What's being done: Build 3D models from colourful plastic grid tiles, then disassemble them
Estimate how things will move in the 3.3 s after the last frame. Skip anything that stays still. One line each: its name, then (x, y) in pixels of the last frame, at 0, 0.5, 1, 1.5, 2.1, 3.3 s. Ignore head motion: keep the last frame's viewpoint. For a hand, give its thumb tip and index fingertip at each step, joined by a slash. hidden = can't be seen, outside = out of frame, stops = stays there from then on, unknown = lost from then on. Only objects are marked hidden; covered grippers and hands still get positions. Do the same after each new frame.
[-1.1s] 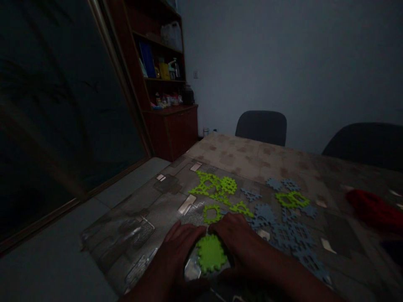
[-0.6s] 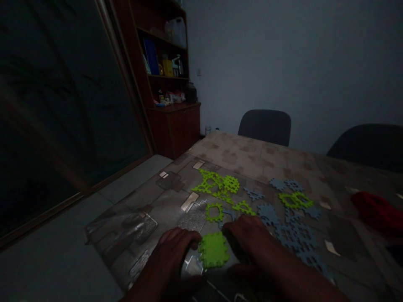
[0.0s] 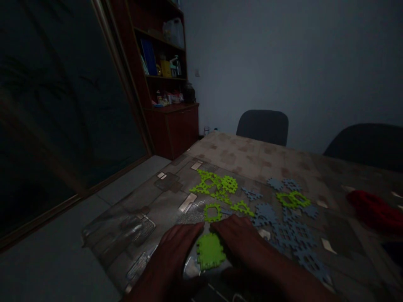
stack of solid green square tiles: (210, 251) (211, 249) (218, 249) (326, 253) outside outside
left hand: (192, 271)/(204, 227) (195, 263)/(204, 221) (205, 264)/(211, 218) (301, 253)/(318, 214) outside outside
right hand: (220, 273)/(208, 229) (220, 272)/(205, 227) (227, 273)/(210, 227) (350, 296)/(320, 228) outside outside

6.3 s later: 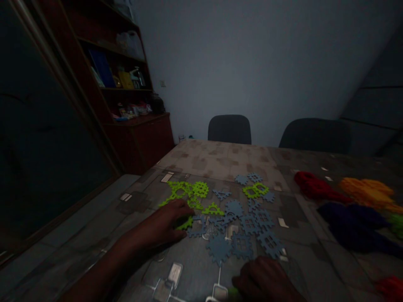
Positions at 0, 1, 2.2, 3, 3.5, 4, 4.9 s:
green square tile with arched opening: (184, 221) (276, 300) stops
green square lattice tile: (200, 189) (200, 189) (200, 189) (200, 189) (201, 194) (202, 196) (179, 178)
left hand: (182, 233)/(196, 216) (244, 257)/(260, 249) (191, 186)/(194, 181) (197, 198)/(201, 186) (201, 201)/(199, 199) (203, 203)/(205, 187) (180, 182)/(176, 166)
right hand: (241, 289)/(240, 287) outside/(262, 270) outside/(246, 266) outside/(252, 267) unknown

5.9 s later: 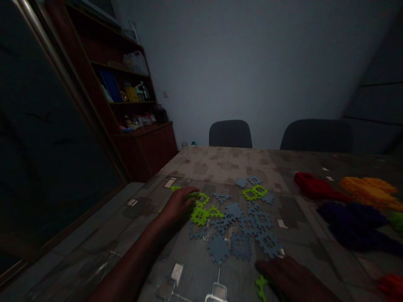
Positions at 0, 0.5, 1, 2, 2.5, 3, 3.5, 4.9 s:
green square lattice tile: (200, 216) (200, 216) (200, 216) (200, 216) (200, 216) (200, 216) (203, 214) (222, 292)
green square frame tile: (201, 200) (207, 198) (217, 206) (277, 280) (276, 289) (276, 295) stops
left hand: (193, 200)/(200, 191) (202, 205)/(211, 184) (218, 198)/(218, 189) (263, 267)/(271, 241) (196, 197)/(196, 185) (193, 222)/(202, 200) (201, 222)/(208, 203) (174, 202)/(175, 194)

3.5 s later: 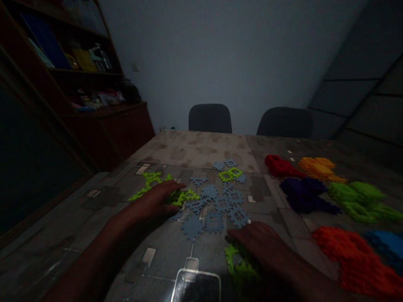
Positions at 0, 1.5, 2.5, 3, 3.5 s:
green square lattice tile: (178, 198) (195, 264) stops
green square window tile: (153, 184) (153, 184) (151, 184) (157, 181) (160, 178)
left hand: (175, 206)/(184, 187) (144, 189)/(147, 181) (148, 188)/(153, 181) (153, 189)/(161, 175) (158, 178)/(162, 173)

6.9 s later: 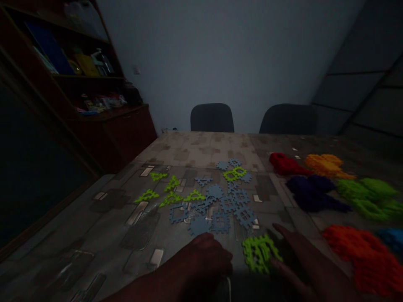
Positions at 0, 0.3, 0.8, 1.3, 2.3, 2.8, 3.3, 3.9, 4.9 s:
green square frame tile: (239, 173) (239, 173) (239, 173) (239, 173) (241, 171) (242, 170) (250, 216) (266, 254) (258, 257)
left hand: (223, 274)/(230, 276) (226, 277)/(236, 268) (235, 271)/(237, 272) (233, 276)/(240, 275) (238, 178)/(241, 169) (243, 176)/(239, 173) (244, 206)/(240, 206) (265, 240)/(262, 242) (225, 186)/(230, 182)
right hand: (275, 261)/(269, 228) (290, 281)/(258, 235) (281, 272)/(251, 231) (269, 269)/(245, 226) (271, 255)/(248, 222) (272, 250)/(251, 226) (268, 217)/(256, 203) (274, 284)/(251, 214) (266, 270)/(246, 239)

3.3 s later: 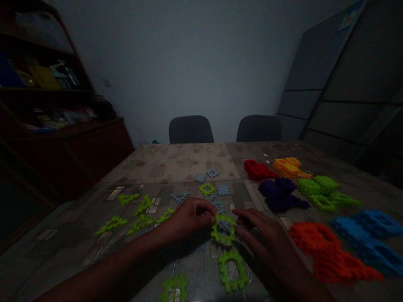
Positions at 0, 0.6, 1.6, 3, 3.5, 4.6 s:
green square frame tile: (224, 230) (235, 270) (234, 273) hidden hidden hidden
green square frame tile: (207, 190) (207, 190) (207, 190) (225, 260) (235, 257) (234, 267)
left hand: (218, 220)/(215, 220) (231, 255)/(232, 257) (201, 201)/(207, 195) (219, 257)/(219, 241) (221, 239)/(224, 230) (224, 301)/(225, 234)
right hand: (238, 228)/(229, 215) (246, 301)/(223, 227) (243, 286)/(223, 255) (236, 276)/(217, 244) (246, 271)/(232, 243) (252, 287)/(223, 244)

